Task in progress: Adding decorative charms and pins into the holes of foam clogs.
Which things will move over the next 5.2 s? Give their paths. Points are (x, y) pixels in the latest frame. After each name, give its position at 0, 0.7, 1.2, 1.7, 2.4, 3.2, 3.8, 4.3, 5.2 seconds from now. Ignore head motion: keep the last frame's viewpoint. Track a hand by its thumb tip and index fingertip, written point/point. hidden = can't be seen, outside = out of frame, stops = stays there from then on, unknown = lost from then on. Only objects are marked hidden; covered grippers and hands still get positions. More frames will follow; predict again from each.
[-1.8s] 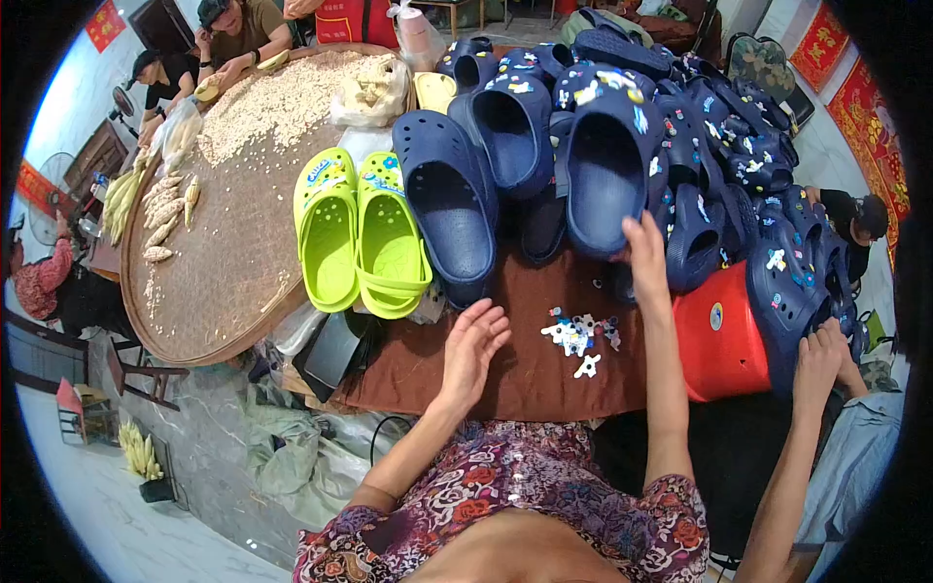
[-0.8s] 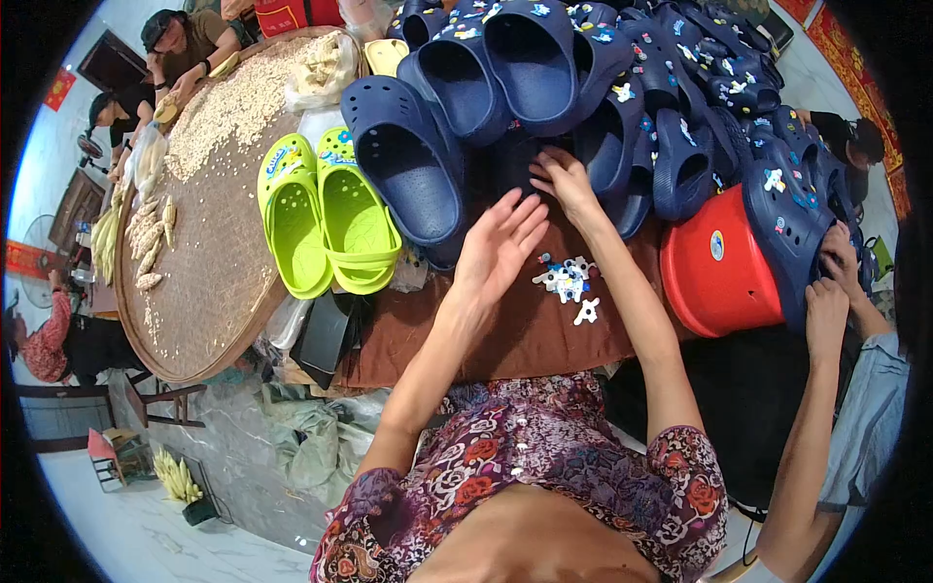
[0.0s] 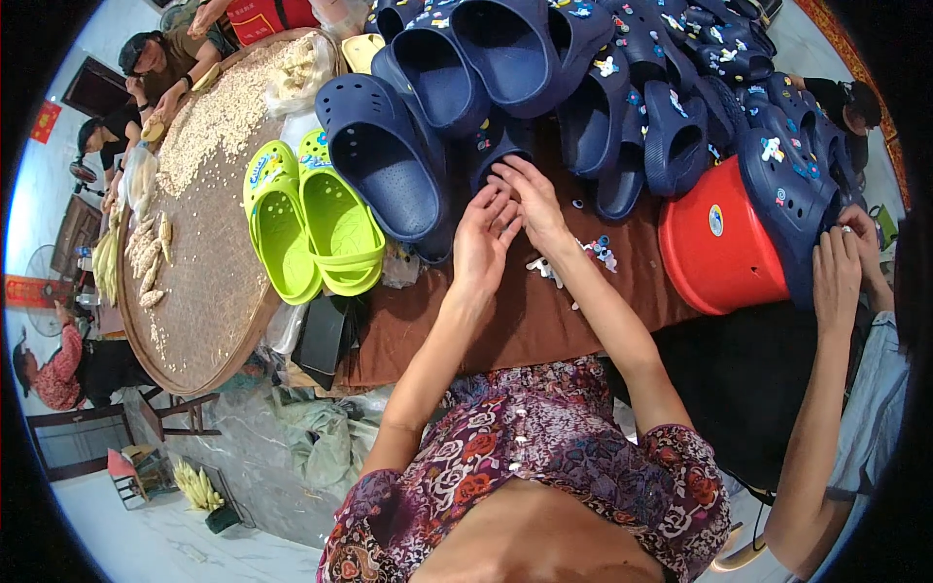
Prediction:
navy foam clog with flower charms: (500, 154) (501, 204) (504, 260) (503, 251) (504, 250) (502, 282) (500, 287) stops
white cartoon dog charm: hidden hidden hidden hidden hidden hidden (559, 274) (558, 274) (524, 264)
left hand: (490, 203)/(494, 184) (480, 265)/(480, 245) (496, 295)/(490, 270) (495, 279)/(499, 265) (495, 257)/(505, 255) (510, 283)/(520, 285) (513, 292)/(515, 291) (513, 294)/(510, 288) (519, 293)/(521, 290)
right hand: (510, 173)/(509, 159) (522, 227)/(539, 223) (528, 291)/(543, 283) (546, 268)/(548, 236) (589, 248)/(598, 230) (571, 238)/(569, 230) (571, 278)/(576, 266) (563, 281)/(568, 262) (537, 275)/(536, 264)

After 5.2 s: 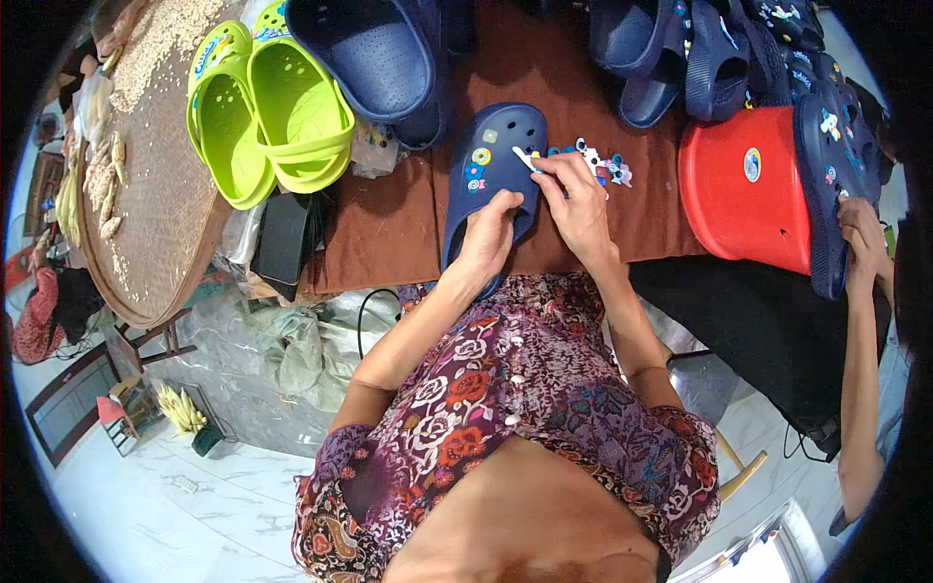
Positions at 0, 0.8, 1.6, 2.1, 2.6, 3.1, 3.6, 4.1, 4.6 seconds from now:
white cartoon dog charm: (526, 160) (534, 165) (533, 164) (534, 164) (531, 165) (526, 170) (527, 172) (536, 183) (531, 182)
small pale blue charm: hidden hidden hidden hidden hidden hidden (569, 139) (537, 151) (535, 151)
right hand: (540, 175)/(541, 162) (539, 162)/(545, 146) (537, 162)/(539, 154) (549, 167)/(548, 145) (538, 171)/(540, 162) (597, 149)/(598, 141) (568, 141)/(574, 136) (543, 152)/(545, 141) (544, 152)/(546, 143)

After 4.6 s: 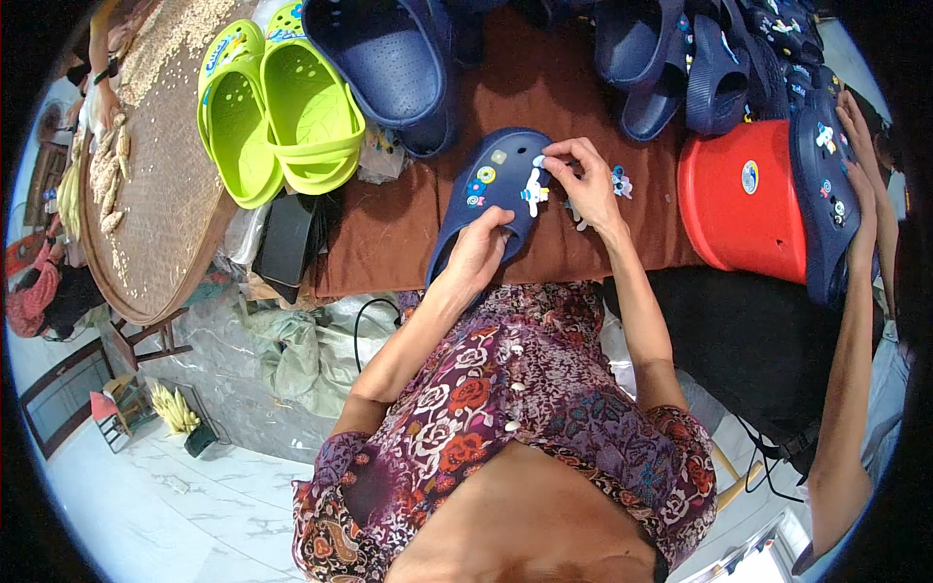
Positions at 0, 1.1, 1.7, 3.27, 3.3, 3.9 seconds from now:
navy foam clog with flower charms: (488, 203) (494, 207) (491, 224) (484, 224) (483, 224) (488, 230)
white cartoon dog charm: (534, 192) (540, 204) (537, 241) (530, 235) (531, 234) (544, 237)
small pale blue charm: (538, 162) (540, 173) (550, 215) (543, 204) (543, 204) (553, 210)
small blue and white charm: hidden hidden hidden (621, 166) (619, 164) (545, 191)
left hand: (508, 210)/(512, 201) (509, 230)/(513, 222) (502, 273)/(510, 235) (490, 257)/(497, 236) (491, 258)/(497, 237) (514, 258)/(520, 238)
right hand: (546, 162)/(548, 154) (543, 174)/(538, 139) (553, 215)/(556, 168) (621, 174)/(624, 164) (620, 172)/(623, 162) (553, 199)/(554, 185)

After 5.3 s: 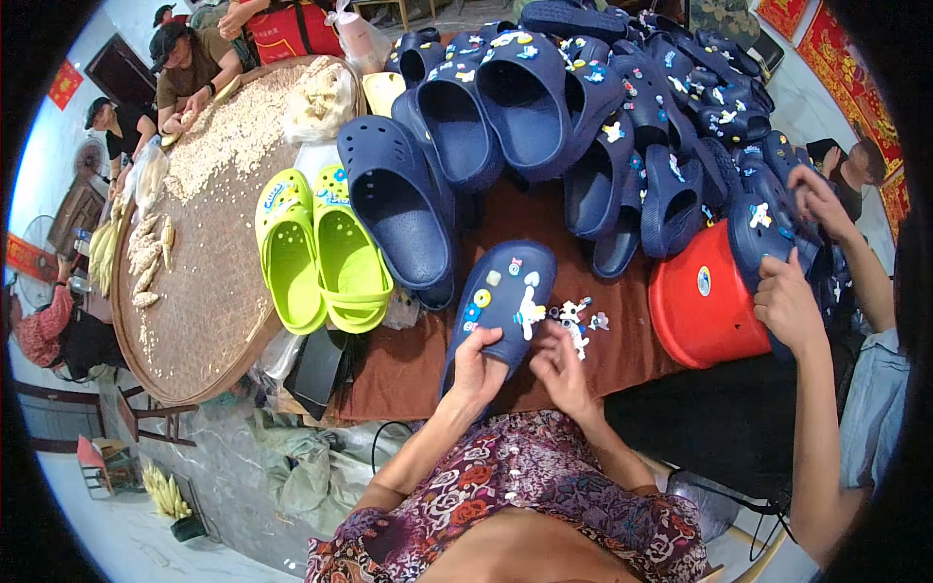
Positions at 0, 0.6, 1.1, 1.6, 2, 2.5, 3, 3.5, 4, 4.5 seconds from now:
navy foam clog with flower charms: (497, 319) (514, 284) (502, 228) (505, 226) (509, 239) stops
navy foam clog with open holes: (397, 198) (397, 198) (397, 198) (401, 197) (452, 240) (474, 361) (475, 366) (485, 363) stops
white cartoon dog charm: (528, 312) (543, 250) (540, 185) (547, 186) stops
small pale blue charm: (532, 278) (537, 225) hidden hidden hidden hidden hidden hidden hidden hidden
small blue and white charm: (515, 267) (521, 218) hidden hidden hidden hidden hidden hidden hidden hidden
left hand: (499, 333)/(507, 302) (515, 329)/(516, 305) (452, 313)/(449, 294) (428, 266)/(432, 260) (470, 348)/(463, 320) (418, 436)/(426, 410) (420, 432)/(431, 410) (434, 423)/(431, 409) (452, 401)/(449, 383) (505, 369)/(499, 351)
right hand: (527, 363)/(544, 325) (515, 348)/(525, 325) (503, 263)/(513, 250) (508, 252)/(529, 240) (537, 290)/(541, 269) (532, 350)/(539, 325) (560, 340)/(566, 318) (559, 336)/(561, 310) (570, 327)/(572, 313) (582, 355)/(588, 343)

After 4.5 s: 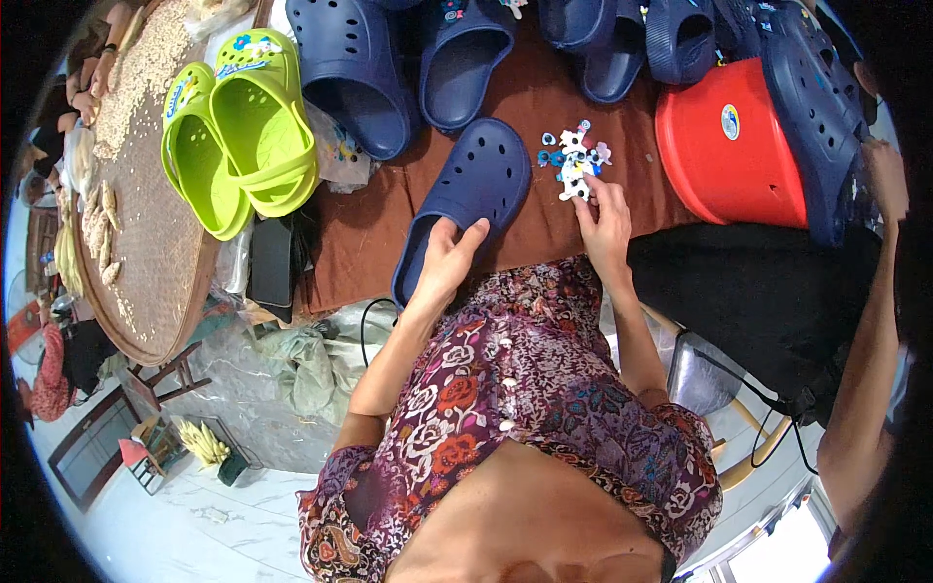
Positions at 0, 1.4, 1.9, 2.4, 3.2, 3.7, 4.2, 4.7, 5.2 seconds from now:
navy foam clog with open holes: (462, 208) (451, 181) (450, 181) (447, 180) (445, 176) (450, 181) stops
white cartoon dog charm: (574, 187) (483, 180) (487, 182) (482, 180) (469, 183) (486, 186) (493, 189) stops
small blue and pink charm: hidden hidden hidden hidden hidden hidden (586, 127) (561, 134) (513, 151)
left hand: (486, 222)/(476, 200) (475, 189)/(473, 170) (486, 188)/(475, 168) (488, 190)/(475, 170) (440, 176)/(456, 178) (457, 187)/(463, 175) (443, 178)/(458, 168) (468, 175)/(474, 155) (470, 188)/(477, 158)
right hand: (580, 199)/(587, 184) (497, 202)/(496, 188) (501, 188)/(510, 168) (496, 181)/(503, 163) (485, 190)/(478, 167) (578, 170)/(575, 160) (591, 131)/(596, 121) (563, 135)/(563, 130) (513, 150)/(524, 123)

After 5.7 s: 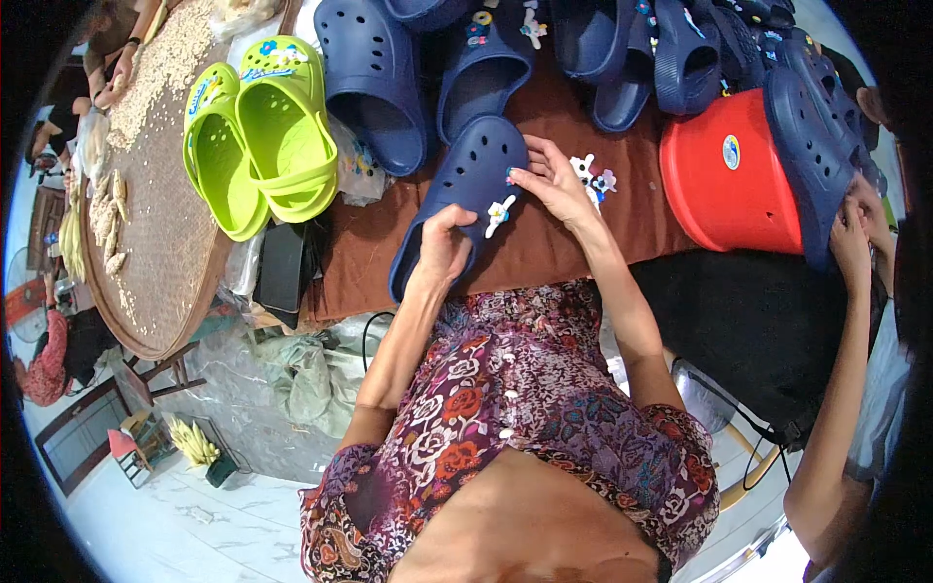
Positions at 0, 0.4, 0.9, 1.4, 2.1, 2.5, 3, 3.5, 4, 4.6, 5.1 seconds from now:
white cartoon dog charm: (499, 214) (479, 213) (486, 212) (497, 219) (504, 223) (506, 226) (492, 223) (490, 219) (493, 221) (499, 222) (502, 232)
small blue and pink charm: (512, 176) (491, 171) (497, 172) (511, 179) (518, 185) (521, 189) (510, 183) (508, 181) (509, 182) (515, 185) (518, 195)
small purple charm: (606, 181) (606, 181) (609, 180) (530, 146) (518, 153) (523, 160) (506, 151) (504, 154) (506, 155) (511, 158) (508, 164)
tiny dark charm: hidden hidden hidden hidden hidden hidden hidden hidden (596, 174) (522, 149) (505, 152)
left hand: (468, 215)/(480, 178) (437, 211)/(451, 175) (444, 203)/(458, 172) (465, 211)/(471, 173) (489, 231)/(487, 192) (488, 242)/(489, 216) (467, 226)/(468, 182) (449, 206)/(458, 181) (442, 202)/(459, 181) (459, 200)/(477, 175) (474, 217)/(484, 194)
right hand: (509, 174)/(521, 139) (550, 168)/(547, 156) (615, 181)/(620, 173) (537, 160)/(542, 150) (516, 159)/(525, 128) (522, 168)/(513, 132) (504, 159)/(506, 131) (604, 164)/(600, 155) (594, 173)/(600, 168) (524, 156)/(526, 145) (511, 165)/(510, 152)

